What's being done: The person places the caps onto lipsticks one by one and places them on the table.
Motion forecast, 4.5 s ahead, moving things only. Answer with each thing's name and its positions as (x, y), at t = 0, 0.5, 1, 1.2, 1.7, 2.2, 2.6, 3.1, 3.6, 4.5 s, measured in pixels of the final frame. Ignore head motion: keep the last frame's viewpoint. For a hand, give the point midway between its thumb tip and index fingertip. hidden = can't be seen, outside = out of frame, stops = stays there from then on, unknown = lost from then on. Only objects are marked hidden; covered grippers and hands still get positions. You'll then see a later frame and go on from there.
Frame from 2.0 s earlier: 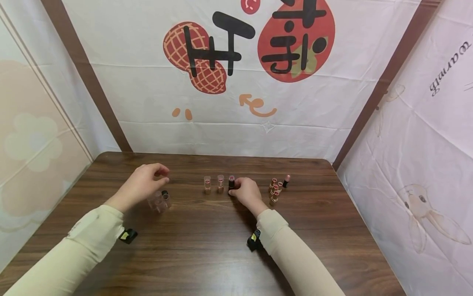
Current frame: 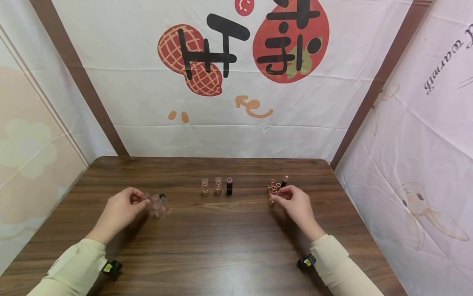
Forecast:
clear lipstick cap: (148, 201) (151, 184) (172, 174) (183, 175) (202, 175) (214, 176) (219, 180) (222, 189) (223, 192) (239, 174)
rose-gold lipstick: (272, 199) (272, 200) (271, 199) (272, 197) (262, 194) (238, 192) (227, 196) (224, 198) (224, 198) (238, 182)
left hand: (138, 199) (143, 184) (166, 175) (176, 176) (194, 176) (206, 179) (212, 182) (213, 190) (212, 192) (201, 195)
right hand: (266, 194) (263, 201) (262, 203) (262, 201) (250, 198) (227, 198) (216, 200) (213, 200) (212, 201) (227, 187)

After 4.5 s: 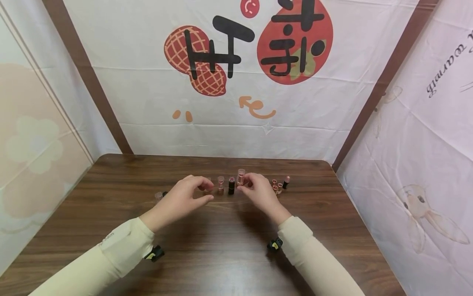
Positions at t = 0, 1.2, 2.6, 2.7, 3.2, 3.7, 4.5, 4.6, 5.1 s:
clear lipstick cap: (158, 197) (158, 197) (158, 197) (158, 197) (159, 196) (158, 191) (169, 180) (171, 179) (180, 176)
left hand: (204, 193) (164, 186) (149, 194) (150, 194) (152, 195) (148, 190) (160, 180) (162, 180) (172, 175)
right hand: (230, 186) (231, 189) (268, 184) (271, 184) (274, 188) (271, 192) (268, 193) (269, 193) (269, 187)

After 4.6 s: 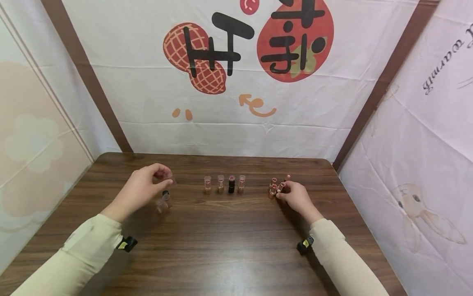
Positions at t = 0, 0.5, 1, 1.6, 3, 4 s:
clear lipstick cap: (171, 178) (180, 175) (193, 176) (210, 173) (221, 182) (201, 187)
rose-gold lipstick: (280, 188) (282, 179) (258, 184) (231, 188) (222, 190) (201, 195)
left hand: (162, 179) (171, 174) (186, 177) (203, 174) (212, 182) (192, 189)
right hand: (269, 192) (270, 185) (246, 190) (221, 195) (208, 192) (222, 192)

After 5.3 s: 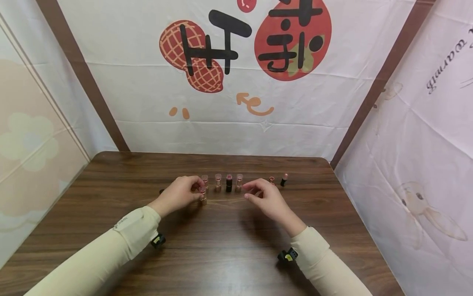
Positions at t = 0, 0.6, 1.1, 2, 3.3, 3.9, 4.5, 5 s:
black lipstick cap: hidden hidden (162, 193) (162, 193) (160, 183) (169, 176) (176, 175) (184, 172)
black lipstick with peach tip: (284, 180) (284, 180) (284, 180) (284, 180) (283, 181) (283, 180) (284, 177) (275, 167)
left hand: (194, 192) (175, 184) (154, 178) (153, 190) (154, 182) (162, 176) (169, 177) (177, 174)
right hand: (235, 191) (244, 186) (257, 184) (278, 173) (273, 182) (273, 182) (275, 178) (263, 172)

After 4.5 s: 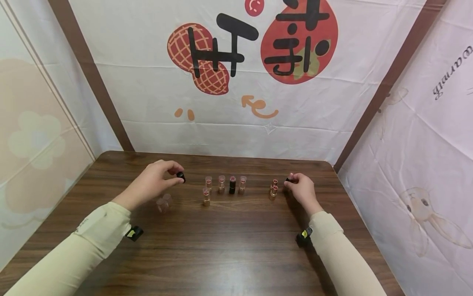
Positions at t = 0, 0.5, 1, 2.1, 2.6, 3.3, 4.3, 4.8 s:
black lipstick cap: (181, 176) (189, 173) (205, 176) (223, 182) (224, 183) (226, 182) (220, 191) (220, 192)
black lipstick with peach tip: (288, 180) (280, 169) (247, 183) (224, 193) (224, 192) (224, 190) (220, 198) (219, 201)
left hand: (174, 177) (183, 175) (197, 175) (216, 182) (217, 182) (202, 183) (180, 182) (178, 184)
right hand: (278, 180) (268, 174) (236, 187) (213, 196) (212, 194) (214, 191) (209, 200) (212, 200)

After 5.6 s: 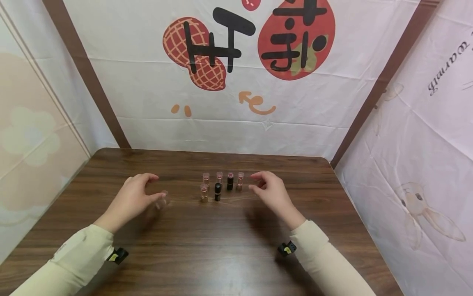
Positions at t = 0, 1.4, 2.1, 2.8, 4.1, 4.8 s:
clear lipstick cap: (159, 204) (159, 201) (162, 187) (192, 179) (228, 180) (228, 181)
rose-gold lipstick: hidden (270, 189) (271, 188) (270, 188) (231, 192) (229, 189)
left hand: (152, 186) (150, 204) (155, 190) (183, 183) (220, 182) (220, 185)
right hand: (241, 182) (264, 186) (261, 191) (259, 192) (218, 196) (217, 192)

